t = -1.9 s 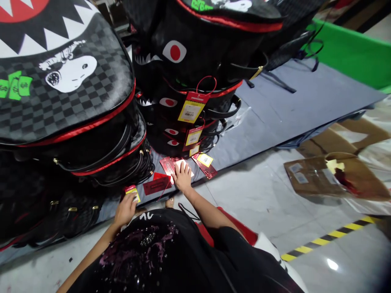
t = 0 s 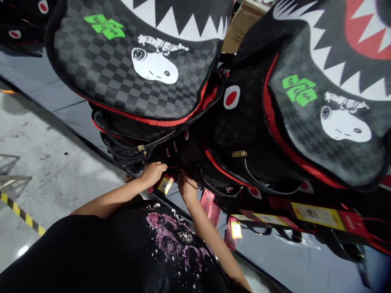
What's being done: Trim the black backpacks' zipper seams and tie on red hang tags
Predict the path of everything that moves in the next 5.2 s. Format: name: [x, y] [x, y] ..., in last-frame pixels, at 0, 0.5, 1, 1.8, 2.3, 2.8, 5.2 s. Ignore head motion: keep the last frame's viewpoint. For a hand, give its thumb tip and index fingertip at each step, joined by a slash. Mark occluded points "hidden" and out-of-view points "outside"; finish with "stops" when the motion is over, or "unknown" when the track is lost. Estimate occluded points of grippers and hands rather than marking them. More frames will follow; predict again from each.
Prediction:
red hang tag with yellow label: [169, 176] [164, 177] [159, 177] [163, 180] [169, 185] [168, 186] hidden
left hand: [165, 169]/[168, 171] [176, 173]/[173, 171] [168, 179]/[176, 169] [169, 172]/[172, 173] [179, 178]/[178, 180] [177, 173]/[177, 175] [177, 181]/[179, 178]

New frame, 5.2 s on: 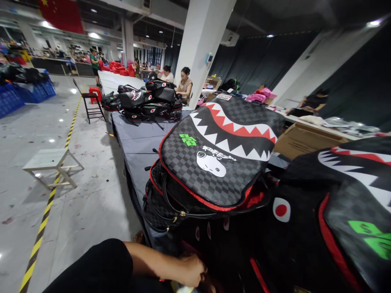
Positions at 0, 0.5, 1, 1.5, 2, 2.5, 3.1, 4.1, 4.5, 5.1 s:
red hang tag with yellow label: hidden [184, 288] [195, 288] outside outside outside outside outside [191, 282] [186, 260]

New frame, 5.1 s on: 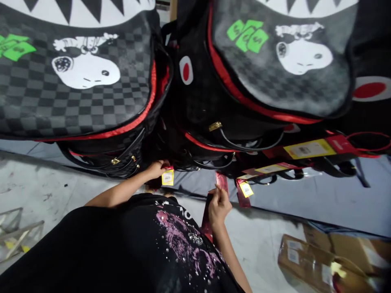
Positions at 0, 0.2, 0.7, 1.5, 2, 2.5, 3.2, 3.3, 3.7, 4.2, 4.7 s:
red hang tag with yellow label: [162, 171] [159, 169] [155, 164] hidden hidden hidden hidden hidden hidden hidden hidden
red hang tag with yellow label: [207, 216] [197, 209] [183, 196] [165, 187] hidden hidden [166, 163] [170, 162] [176, 164] hidden hidden
left hand: [168, 169]/[170, 166] [160, 163]/[166, 160] [152, 160]/[159, 156] [170, 168]/[172, 172] [161, 156]/[167, 156] [170, 154]/[173, 156] [163, 156]/[171, 156] [165, 159]/[173, 160] [171, 162]/[180, 163] [175, 160]/[177, 162] [176, 161]/[177, 165]
right hand: [216, 190]/[213, 185] [203, 188]/[200, 182] [190, 182]/[188, 180] [169, 175]/[167, 174] [181, 161]/[182, 152] [190, 164]/[189, 167] [176, 171]/[181, 176] [176, 168]/[180, 173] [180, 160]/[183, 165] [181, 158]/[182, 162] [181, 158]/[180, 161]

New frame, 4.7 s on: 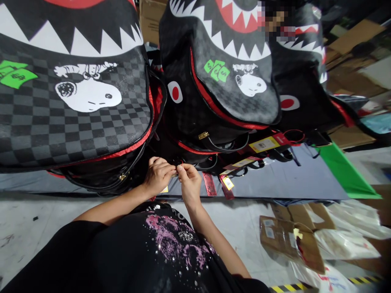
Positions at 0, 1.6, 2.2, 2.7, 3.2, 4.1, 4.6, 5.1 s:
right hand: [179, 166]/[178, 168] [178, 164]/[177, 164] [183, 164]/[183, 165] [189, 168]/[188, 172] [185, 169]/[187, 175] [185, 169]/[185, 172] [190, 170]/[197, 182] [184, 164]/[184, 169]

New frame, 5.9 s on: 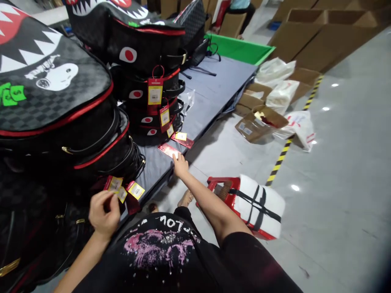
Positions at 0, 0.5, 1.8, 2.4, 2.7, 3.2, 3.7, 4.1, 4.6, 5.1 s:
bunch of red hang tags: hidden hidden [274, 125] [274, 125] [276, 126] [275, 127] [294, 120] [312, 119] [295, 111] [276, 102]
left hand: [115, 197]/[112, 193] [193, 168]/[192, 170] [257, 89]/[254, 90] [300, 91]/[295, 93] [293, 95]/[286, 98] [295, 98]/[288, 101] [307, 86]/[299, 90] [309, 84]/[300, 88] [323, 81]/[318, 84] [302, 85]/[301, 86]
right hand: [174, 165]/[171, 156] [181, 160]/[173, 155] unknown

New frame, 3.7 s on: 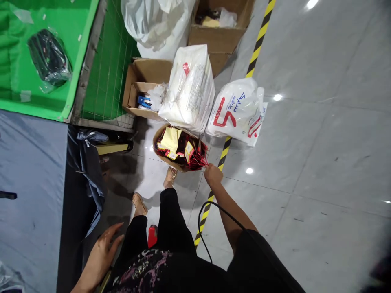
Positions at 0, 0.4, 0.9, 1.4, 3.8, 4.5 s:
bunch of red hang tags: [194, 155] [205, 170] [165, 198] [115, 231] outside outside
left hand: [121, 235]/[122, 225] [113, 252]/[116, 238] [123, 257]/[130, 239] [91, 284]/[99, 266] outside outside
right hand: [207, 166]/[207, 168] [213, 184]/[212, 186] unknown

